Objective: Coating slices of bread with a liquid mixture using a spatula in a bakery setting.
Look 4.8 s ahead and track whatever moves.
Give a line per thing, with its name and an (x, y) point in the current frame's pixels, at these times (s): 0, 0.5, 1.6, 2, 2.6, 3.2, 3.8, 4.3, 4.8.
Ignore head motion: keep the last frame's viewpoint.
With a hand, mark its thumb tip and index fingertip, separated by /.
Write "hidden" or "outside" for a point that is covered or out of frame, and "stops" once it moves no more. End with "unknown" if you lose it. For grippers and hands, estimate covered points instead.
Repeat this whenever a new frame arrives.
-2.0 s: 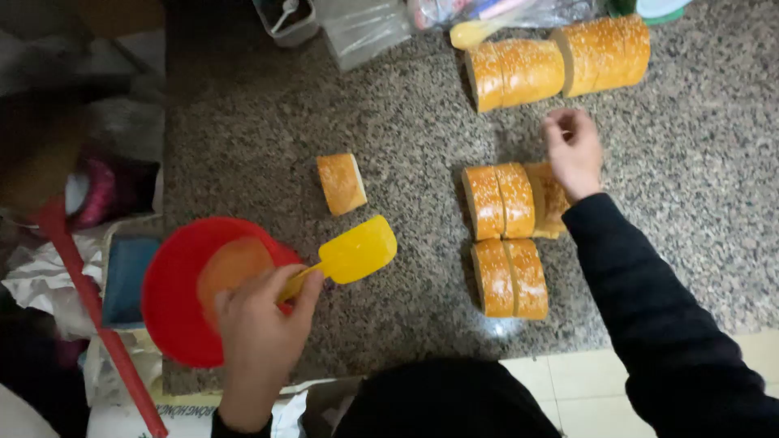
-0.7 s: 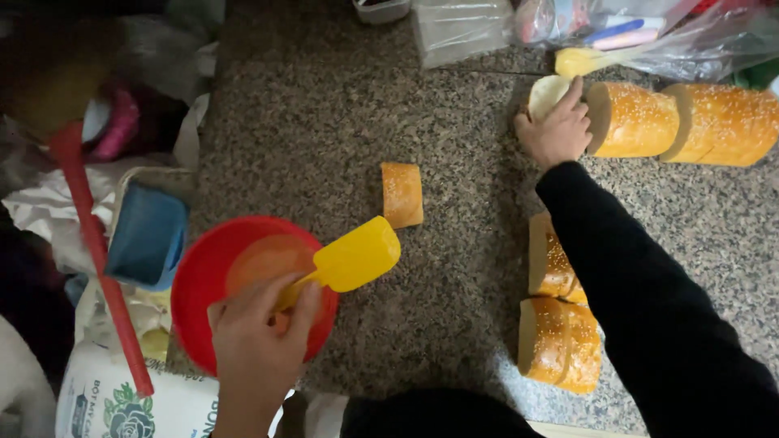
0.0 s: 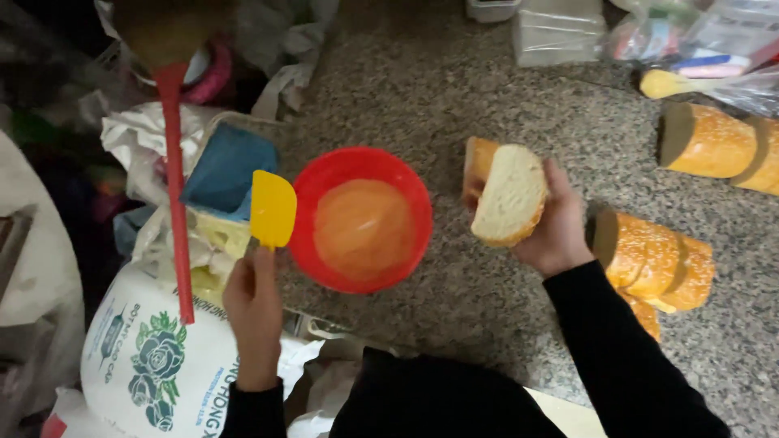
yellow spatula: (269, 237) (268, 194) (345, 224) (337, 216) (362, 184) (370, 213) (371, 192) (331, 209) (355, 226)
sesame bread slice: (510, 196) (455, 247) (445, 249) (449, 254) (442, 239) (447, 254) (454, 259) (468, 250) (462, 254)
left hand: (261, 251)/(273, 268) (258, 200)/(262, 230) (336, 223)/(326, 232) (331, 208)/(324, 212) (350, 167)/(339, 179) (358, 208)/(347, 205) (364, 187)/(346, 195) (326, 204)/(313, 213) (329, 221)/(330, 236)
right hand: (551, 161)/(494, 159) (487, 205)/(448, 202) (478, 222)/(450, 216) (486, 224)/(458, 220) (483, 204)/(448, 201) (485, 210)/(449, 205) (492, 214)/(450, 208) (508, 216)/(469, 215) (493, 225)/(454, 224)

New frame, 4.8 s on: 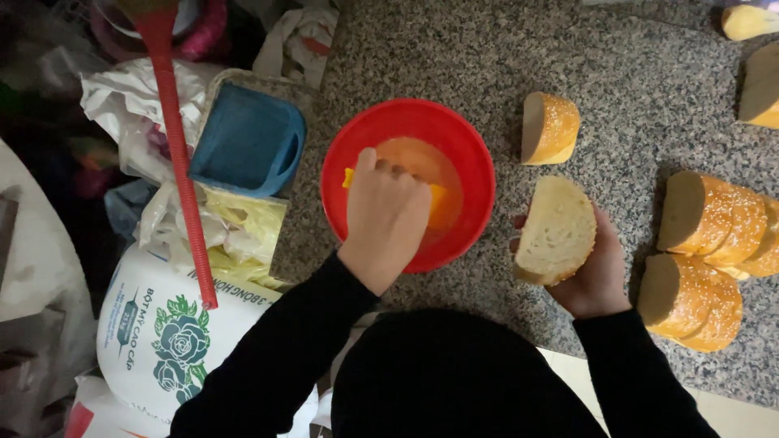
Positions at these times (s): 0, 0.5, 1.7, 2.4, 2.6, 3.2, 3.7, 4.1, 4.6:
yellow spatula: (433, 203) (415, 194) (559, 163) (478, 230) (530, 235) (462, 217) (428, 204) (401, 186) (415, 200)
sesame bread slice: (555, 230) (545, 223) (546, 245) (583, 226) (572, 223) (613, 211) (557, 226) (542, 219) (537, 213)
left hand: (402, 198)/(404, 216) (412, 182)/(395, 193) (557, 148)/(502, 146) (481, 219)/(439, 231) (530, 228)/(479, 237) (458, 209)/(430, 213) (422, 203)/(406, 196) (395, 181)/(373, 196) (414, 193)/(393, 193)
right hand: (587, 195)/(534, 195) (590, 196)/(542, 184) (566, 188)/(517, 181) (618, 177)/(553, 186) (608, 178)/(568, 185) (662, 175)/(597, 167) (552, 260)/(603, 214) (513, 236)/(571, 188) (558, 213)/(564, 164)

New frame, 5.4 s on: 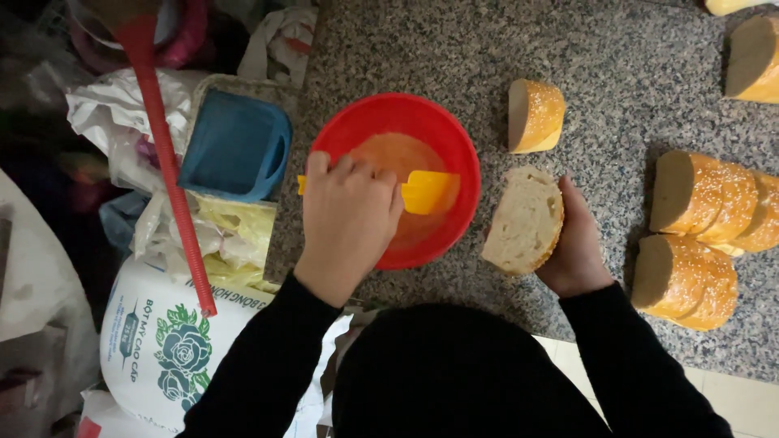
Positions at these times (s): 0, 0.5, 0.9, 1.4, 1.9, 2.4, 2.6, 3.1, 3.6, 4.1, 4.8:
yellow spatula: (407, 191) (420, 162) (499, 179) (459, 164) (479, 185) (433, 152) (457, 190) (404, 192) (418, 197) (403, 189) (455, 218)
sesame bread slice: (526, 221) (524, 203) (524, 210) (523, 239) (540, 239) (548, 232) (551, 231) (550, 213) (542, 218) (538, 201) (552, 189)
left hand: (397, 187)/(383, 195) (401, 172)/(391, 157) (477, 191)/(471, 181) (447, 158)/(430, 152) (464, 179)/(458, 176) (423, 149)/(402, 151) (449, 189)/(426, 186) (387, 191)/(385, 194) (392, 197)/(395, 210) (386, 184)/(377, 187) (426, 223)/(422, 205)
right hand: (567, 177)/(517, 173) (571, 161)/(520, 155) (567, 157)/(512, 157) (548, 174)/(505, 184) (565, 177)/(526, 179) (581, 169)/(521, 179) (584, 168)/(529, 175) (580, 174)/(530, 168) (581, 185)/(521, 177) (592, 170)/(539, 158) (596, 154)/(548, 146)

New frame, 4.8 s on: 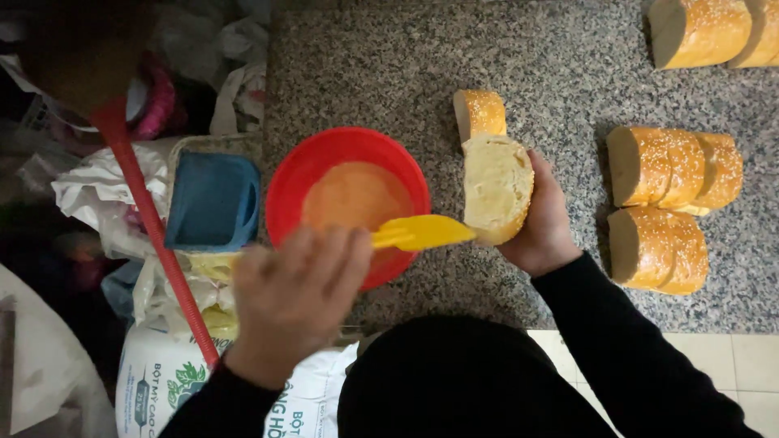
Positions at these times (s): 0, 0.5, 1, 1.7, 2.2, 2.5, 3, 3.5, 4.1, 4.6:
yellow spatula: (387, 236) (436, 197) (456, 233) (469, 234) (497, 233) (584, 262) (603, 254) (621, 262) (585, 212) (507, 177)
sesame bread slice: (498, 189) (490, 242) (492, 232) (507, 257) (619, 232) (698, 218) (778, 261) (727, 265) (722, 262) (722, 262)
left hand: (360, 246)/(355, 230) (439, 182)/(401, 178) (455, 221)/(424, 203) (467, 228)/(449, 214) (490, 228)/(458, 244) (581, 259)/(544, 278) (601, 257)/(573, 264) (620, 266)/(597, 270) (586, 235)/(561, 214) (508, 198)/(479, 170)
right hand: (529, 149)/(486, 149) (489, 175)/(457, 184) (493, 171)/(454, 207) (507, 191)/(481, 201) (646, 175)/(575, 185) (736, 169)/(654, 166) outside (749, 235)/(721, 227) outside (679, 51)/(706, 36)

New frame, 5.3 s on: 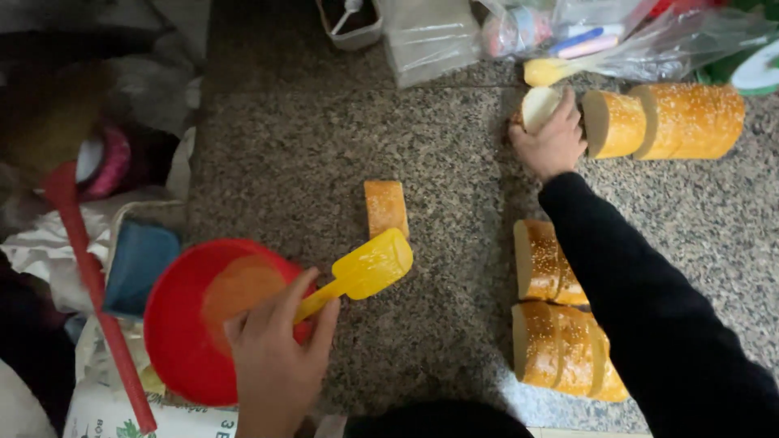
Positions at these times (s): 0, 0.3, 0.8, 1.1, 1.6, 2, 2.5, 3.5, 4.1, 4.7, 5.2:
yellow spatula: (341, 282) (289, 297) (188, 348) (214, 344) (248, 329) (226, 334) (165, 357) (227, 357) (212, 361) (189, 337) (229, 338)
sesame bread slice: (537, 111) (481, 158) (417, 282) (388, 305) (385, 308) (381, 307) (351, 313) (360, 340) (360, 341) (374, 332) (395, 307)
left hand: (335, 306)/(314, 273) (281, 325)/(261, 296) (176, 363)/(170, 366) (205, 338)/(197, 354) (223, 333)/(227, 351) (215, 336)/(215, 341) (156, 343)/(138, 357) (212, 361)/(207, 359) (190, 362)/(188, 352) (174, 340)/(167, 342) (210, 336)/(200, 360)
right hand: (514, 128)/(571, 88) (488, 161)/(498, 125) (442, 250)/(395, 253) (395, 278)/(371, 275) (388, 282)/(368, 275) (384, 279)/(363, 270) (355, 282)/(334, 272) (357, 295)/(329, 290) (359, 300)/(329, 289) (374, 296)/(335, 295) (400, 286)/(365, 278)

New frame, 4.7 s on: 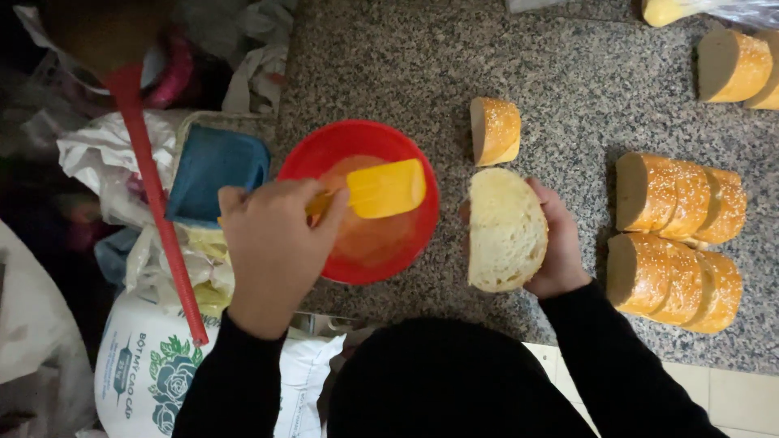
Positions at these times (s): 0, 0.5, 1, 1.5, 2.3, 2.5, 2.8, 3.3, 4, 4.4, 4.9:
yellow spatula: (352, 196) (374, 212) (379, 214) (375, 190) (448, 198) (462, 210) (461, 206) (435, 262) (487, 257) (497, 302) (432, 295)
sesame bread slice: (506, 230) (511, 217) (503, 220) (491, 197) (487, 253) (496, 250) (499, 257) (526, 231) (586, 243) (613, 235) (538, 234)
left hand: (342, 194)/(326, 201) (350, 211)/(347, 229) (369, 214)/(362, 229) (360, 196)/(343, 192) (450, 192)/(411, 183) (472, 208)/(433, 195) (464, 196)/(426, 201) (432, 254)/(396, 284) (488, 254)/(455, 269) (496, 297)/(463, 310) (438, 294)/(409, 302)
right hand: (532, 182)/(476, 186) (540, 185)/(491, 182) (538, 190)/(483, 190) (534, 163)/(483, 154) (499, 178)/(451, 193) (496, 190)/(459, 200) (497, 200)/(469, 193) (549, 181)/(496, 192) (612, 197)/(556, 199) (649, 194)/(584, 197) (531, 262)/(588, 205)

